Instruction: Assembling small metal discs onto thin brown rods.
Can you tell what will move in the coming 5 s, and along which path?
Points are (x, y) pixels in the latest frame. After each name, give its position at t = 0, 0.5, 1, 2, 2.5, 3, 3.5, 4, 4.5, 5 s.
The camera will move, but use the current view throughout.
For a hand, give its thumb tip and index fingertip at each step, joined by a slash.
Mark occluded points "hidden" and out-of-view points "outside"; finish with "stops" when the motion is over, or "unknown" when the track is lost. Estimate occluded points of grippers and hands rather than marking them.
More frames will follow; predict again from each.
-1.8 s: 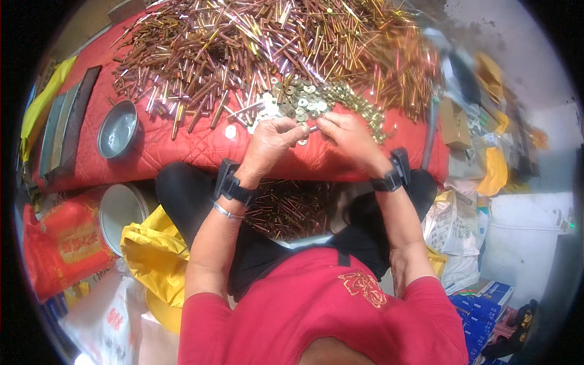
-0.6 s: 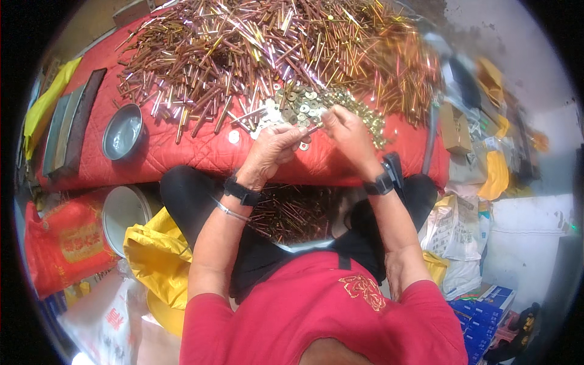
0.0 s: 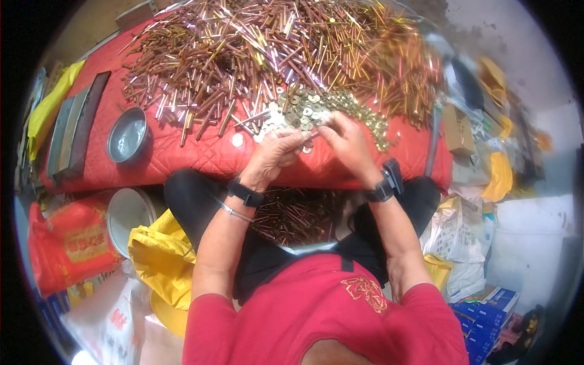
thin brown rod with disc: (312, 133) (307, 136) (311, 160) hidden hidden hidden hidden hidden hidden hidden
copper-brown metal tube: hidden hidden hidden (259, 109) (263, 120) (272, 118) (283, 119) (287, 125) (275, 130) (302, 128)
thin brown rod: hidden hidden hidden (314, 143) (284, 120) (287, 119) (278, 118) (291, 124) (278, 120) (310, 122)
left hand: (304, 133)/(308, 143) (302, 137)/(305, 144) (306, 139)/(306, 146) (273, 111)/(272, 108) (265, 109)/(274, 111) (268, 112)/(277, 110) (269, 114)/(275, 111) (294, 126)/(298, 127) (273, 120)/(284, 122) (298, 128)/(305, 138)
right hand: (320, 126)/(323, 128) (315, 132)/(318, 131) (349, 109)/(356, 114) (324, 150)/(319, 141) (322, 147)/(320, 145) (320, 147)/(315, 141) (314, 131)/(310, 121) (295, 114)/(303, 106) (352, 115)/(354, 112) (327, 117)/(321, 116)

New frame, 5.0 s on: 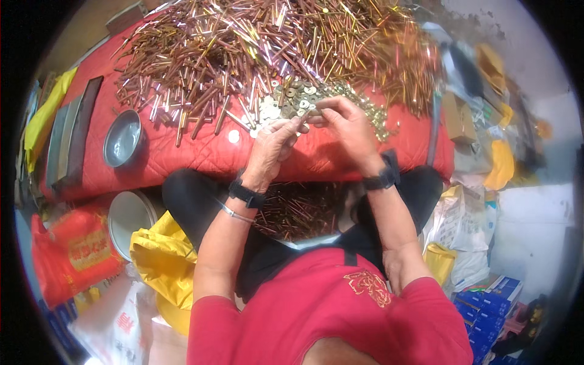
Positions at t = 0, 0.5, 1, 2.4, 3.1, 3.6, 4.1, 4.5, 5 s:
copper-brown metal tube: (299, 120) (304, 132) (307, 136) (307, 135) (308, 133) (307, 134) (305, 134) hidden hidden
thin brown rod: (308, 114) (315, 128) (318, 130) (315, 132) (317, 128) (315, 130) (313, 130) hidden hidden
left hand: (295, 121)/(303, 131) (307, 128)/(312, 138) (308, 129)/(310, 141) (308, 129)/(309, 142) (308, 131)/(308, 143) (308, 132)/(308, 144) (304, 133)/(306, 145) (280, 117)/(281, 119) (242, 109)/(237, 108)
right hand: (325, 109)/(318, 108) (322, 123)/(319, 117) (329, 127)/(325, 122) (323, 121)/(325, 119) (324, 122)/(327, 119) (321, 125)/(324, 125) (320, 124)/(321, 127) (362, 93)/(364, 90) (374, 88)/(373, 83)

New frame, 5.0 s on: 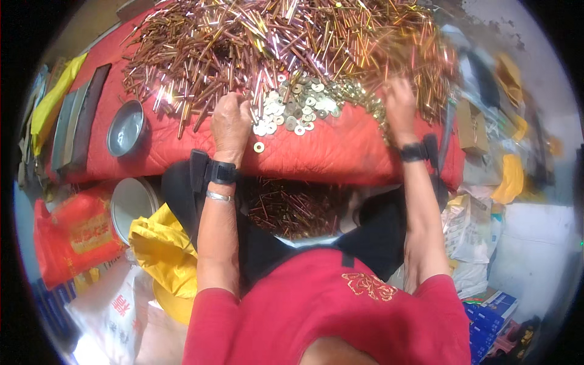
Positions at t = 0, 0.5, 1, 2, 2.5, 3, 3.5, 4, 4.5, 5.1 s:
copper-brown metal tube: (246, 105) (270, 115) (267, 115) (288, 109) (296, 123) (274, 117) (306, 123) (308, 127) (311, 138) (311, 129)
thin brown rod: (386, 78) (298, 120) (264, 110) (281, 107) (290, 118) (278, 102) (316, 116) (318, 121) (323, 132) (320, 125)
left hand: (247, 103)/(241, 101) (259, 99)/(266, 96) (258, 97)/(262, 96) (271, 102)/(275, 98) (281, 112)/(286, 111) (271, 106)/(282, 109) (307, 120)/(311, 126) (312, 124)/(314, 131) (309, 133)/(313, 144) (314, 127)/(314, 135)
right hand: (386, 88)/(385, 83) (312, 131)/(307, 118) (315, 133)/(318, 131) (312, 124)/(310, 117) (308, 91)/(308, 85) (340, 105)/(345, 100) (331, 112)/(323, 106) (331, 113)/(324, 107) (334, 126)/(331, 123) (328, 116)/(332, 119)

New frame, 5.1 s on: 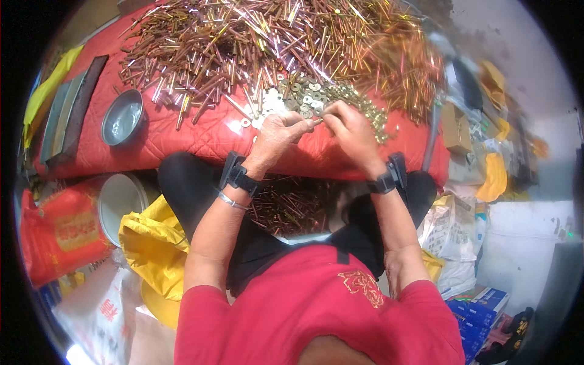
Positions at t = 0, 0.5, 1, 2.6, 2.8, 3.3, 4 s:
copper-brown metal tube: hidden hidden hidden hidden (246, 82) (262, 106) (269, 109)
thin brown rod: hidden hidden hidden hidden (378, 67) (351, 92) (274, 99)
left hand: (312, 123)/(311, 131) (311, 124)/(310, 132) (310, 124)/(311, 132) (254, 99)/(251, 85) (249, 102)/(251, 92) (264, 94)/(272, 98) (272, 98)/(277, 94)
right hand: (326, 112)/(328, 116) (326, 115)/(331, 117) (326, 116)/(329, 115) (373, 83)/(375, 78) (371, 81)/(376, 74) (365, 97)/(362, 92) (320, 129)/(320, 124)

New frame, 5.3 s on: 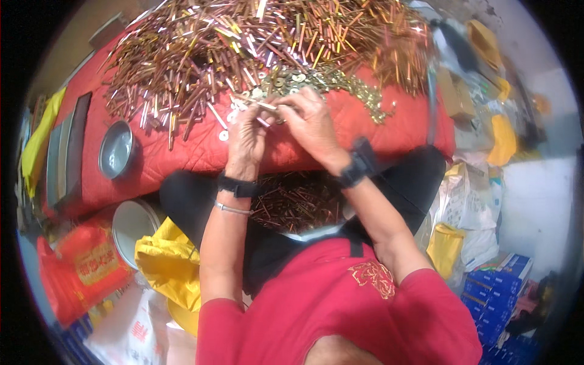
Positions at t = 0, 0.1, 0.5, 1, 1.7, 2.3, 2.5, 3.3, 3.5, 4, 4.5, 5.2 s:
copper-brown metal tube: (262, 120) (263, 123) (254, 125) (285, 114) (296, 114) (298, 116) (299, 115) (296, 117) (296, 116) (296, 117) (293, 120) hidden
thin brown rod: (255, 102) (259, 102) (252, 111) (295, 102) (308, 105) (309, 109) (311, 107) (305, 110) (305, 111) (306, 110) (301, 115) hidden
left hand: (255, 103)/(263, 98) (255, 100)/(259, 97) (248, 105)/(257, 104) (287, 109)/(295, 111) (295, 111)/(302, 116) (298, 113)/(302, 119) (297, 112)/(303, 119) (296, 113)/(302, 119) (295, 112)/(302, 118) (292, 115)/(300, 120) (291, 119)/(298, 123) (269, 118)/(266, 110)
right hand: (283, 107)/(283, 102) (280, 92)/(285, 90) (325, 99)/(326, 95) (322, 99)/(317, 96) (320, 100)/(315, 84) (318, 94)/(322, 104) (322, 97)/(325, 102) (315, 96)/(318, 105) (312, 98)/(319, 103) (315, 97)/(319, 107) (308, 105)/(312, 106) (339, 72)/(335, 69)

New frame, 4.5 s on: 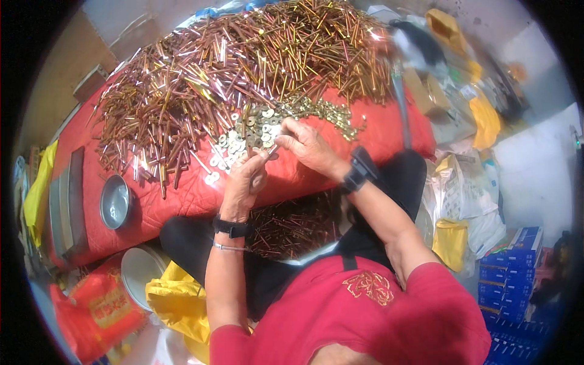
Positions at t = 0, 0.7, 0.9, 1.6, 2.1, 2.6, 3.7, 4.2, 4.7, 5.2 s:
copper-brown metal tube: hidden (241, 154) (252, 147) (244, 142) (282, 146) (242, 135) (259, 142) (265, 148) (251, 163) (259, 156)
thin brown rod: hidden hidden (310, 82) (282, 142) (325, 142) (300, 142) (249, 140) (256, 146) (247, 156) (260, 144)
left hand: (264, 155)/(272, 158) (247, 156)/(243, 149) (255, 155)/(252, 148) (253, 145)/(258, 145) (283, 151)/(281, 145) (247, 141)/(250, 137) (240, 142)/(244, 137) (246, 145)/(248, 141) (242, 148)/(249, 144) (254, 149)/(261, 147)
right hand: (277, 140)/(282, 139) (305, 98)/(301, 96) (312, 91)/(304, 87) (289, 141)/(289, 133) (324, 139)/(331, 134) (306, 144)/(304, 139) (297, 149)/(294, 144) (285, 150)/(282, 148) (313, 125)/(313, 123) (317, 134)/(320, 129)

